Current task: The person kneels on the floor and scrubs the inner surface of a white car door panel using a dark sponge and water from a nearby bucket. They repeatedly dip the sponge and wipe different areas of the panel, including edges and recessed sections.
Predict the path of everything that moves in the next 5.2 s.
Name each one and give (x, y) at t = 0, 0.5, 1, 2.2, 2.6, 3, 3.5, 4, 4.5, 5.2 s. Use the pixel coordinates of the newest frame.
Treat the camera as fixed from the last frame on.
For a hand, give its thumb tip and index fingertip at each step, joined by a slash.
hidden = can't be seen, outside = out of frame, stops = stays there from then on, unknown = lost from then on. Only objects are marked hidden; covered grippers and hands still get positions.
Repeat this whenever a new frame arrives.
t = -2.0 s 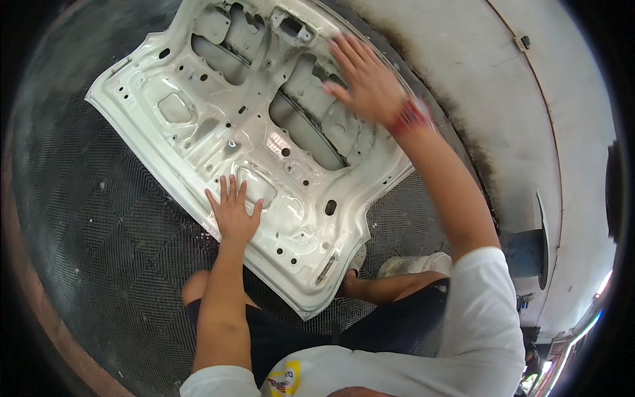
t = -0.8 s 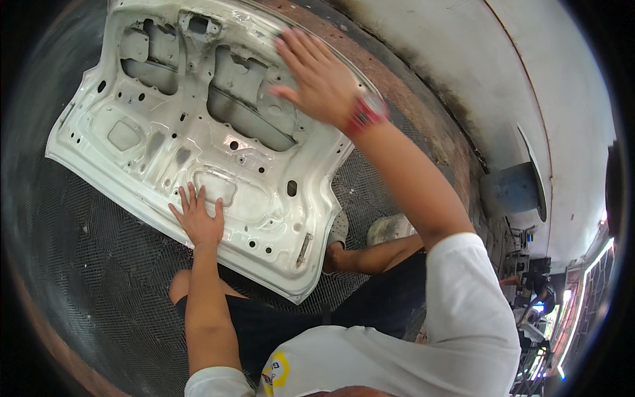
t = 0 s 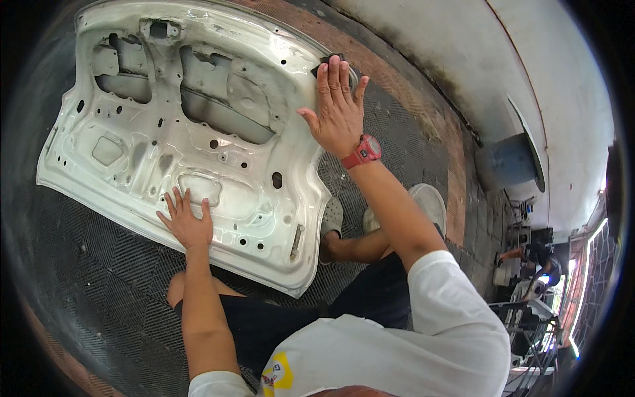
dark sanding sponge: (330, 66) (353, 92) (305, 75) (295, 124) (276, 221) (252, 225) (221, 212) (242, 146) (268, 130) (299, 111)
translucent white plastic bucket: (407, 210) (407, 210) (407, 210) (407, 210) (407, 210) (407, 210) (412, 225) stops
right hand: (298, 108)/(324, 64) (329, 131)/(346, 91) (287, 119)/(293, 73) (303, 162)/(291, 129) (283, 206)/(275, 193) (421, 221)/(432, 209) (388, 242)/(391, 238) (361, 214)/(357, 221) (421, 172)/(418, 180) (351, 127)/(315, 127)

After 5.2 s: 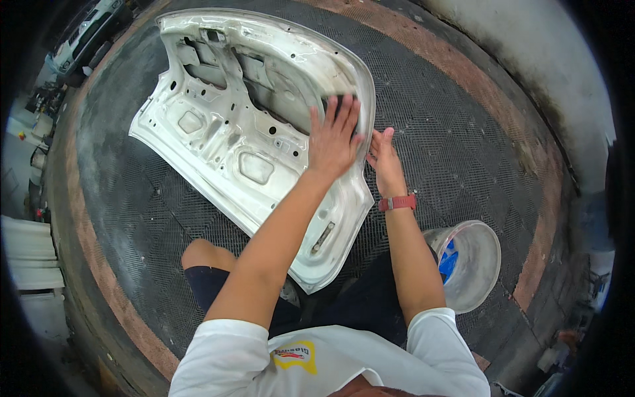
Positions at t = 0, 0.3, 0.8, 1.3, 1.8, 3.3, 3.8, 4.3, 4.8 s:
dark sanding sponge: (339, 105) (326, 76) (321, 67) (242, 34) (293, 43) (366, 91) (320, 54) (317, 89) (310, 87)
left hand: (360, 135)/(353, 101) (367, 96)/(334, 64) (361, 87)/(323, 58) (261, 24)/(242, 22) (326, 38)/(297, 28) (395, 114)/(369, 75) (356, 75)/(323, 43) (325, 85)/(295, 74) (320, 88)/(294, 78)
right hand: (392, 126)/(366, 125) (388, 133)/(366, 127) (386, 132)/(363, 129) (380, 133)/(358, 128) (386, 132)/(363, 123) (398, 133)/(362, 128) (399, 132)/(363, 127) unknown

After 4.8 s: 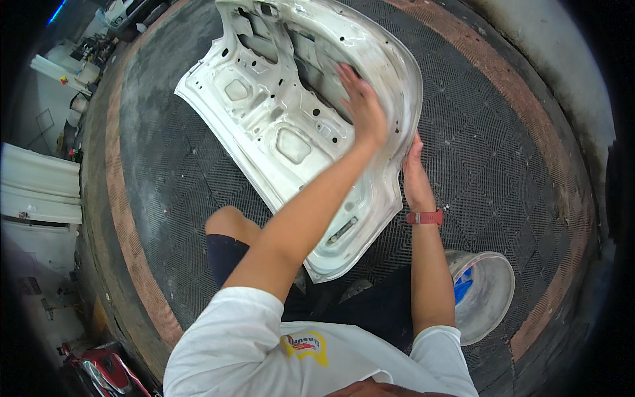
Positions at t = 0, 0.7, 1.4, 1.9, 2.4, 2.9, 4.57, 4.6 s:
dark sanding sponge: (352, 75) (352, 96) (340, 84) (364, 113) (317, 70) (313, 50) (364, 121) (364, 119)
left hand: (362, 78)/(338, 65) (353, 89)/(338, 85) (351, 83)/(329, 74) (377, 115)/(354, 105) (317, 59)/(314, 58) (322, 46)/(305, 37) (359, 107)/(347, 98) (360, 109)/(347, 100)

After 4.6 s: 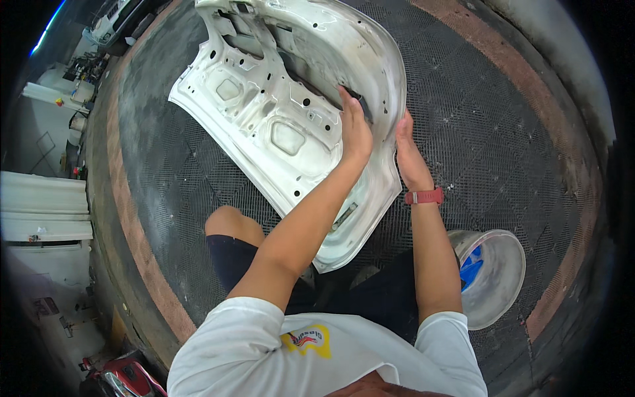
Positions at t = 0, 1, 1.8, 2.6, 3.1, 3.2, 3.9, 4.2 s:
dark sanding sponge: (357, 101) (311, 63) (305, 30) (295, 0) (380, 101) (357, 50) (463, 182) (493, 258)
left hand: (351, 91)/(338, 83) (308, 53)/(306, 57) (304, 20)/(296, 20) outside (387, 123)/(387, 86) (378, 80)/(367, 39) (414, 207)/(436, 170) (346, 181)/(346, 146)
right hand: (406, 118)/(398, 101) (400, 119)/(399, 103) (402, 119)/(402, 102) (399, 118)/(401, 101) (422, 116)/(393, 101) (425, 116)/(395, 101) (455, 195)/(475, 167) (496, 257)/(499, 247)

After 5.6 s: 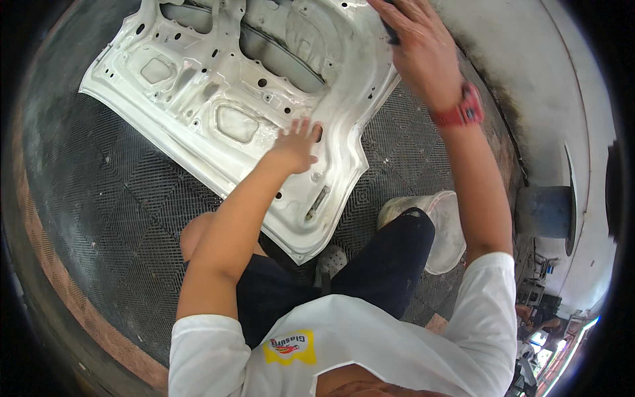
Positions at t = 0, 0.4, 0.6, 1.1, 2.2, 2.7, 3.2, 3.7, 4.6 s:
dark sanding sponge: (395, 24) (345, 112) (373, 57) (392, 40) (355, 125) (322, 31) (317, 72) (312, 99) (311, 18)
left hand: (312, 161)/(318, 123) (277, 179)/(271, 134) unknown
right hand: (405, 23)/outside (351, 131)/(333, 109) (365, 81)/(353, 47) (367, 56)/(383, 23) (345, 145)/(347, 114) (316, 55)/(314, 18) (327, 100)/(311, 73) (375, 108)/(392, 100) (394, 110)/(365, 95)

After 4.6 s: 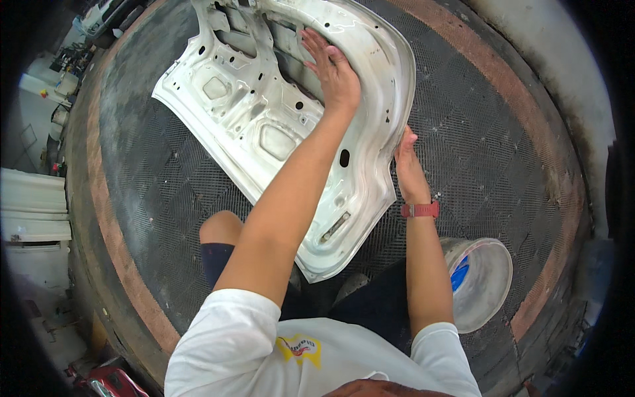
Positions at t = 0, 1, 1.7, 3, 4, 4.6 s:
dark sanding sponge: (316, 42) (316, 39) (338, 82) (322, 80) (323, 54) (355, 104)
left hand: (340, 52)/(311, 34) (327, 36)/(305, 26) (346, 81)/(329, 76) (332, 76)/(316, 72) (332, 49)/(312, 43) (369, 116)/(346, 90)
right hand: (415, 134)/(395, 117) (411, 135)/(400, 119) (410, 134)/(403, 120) (400, 133)/(394, 118) stops

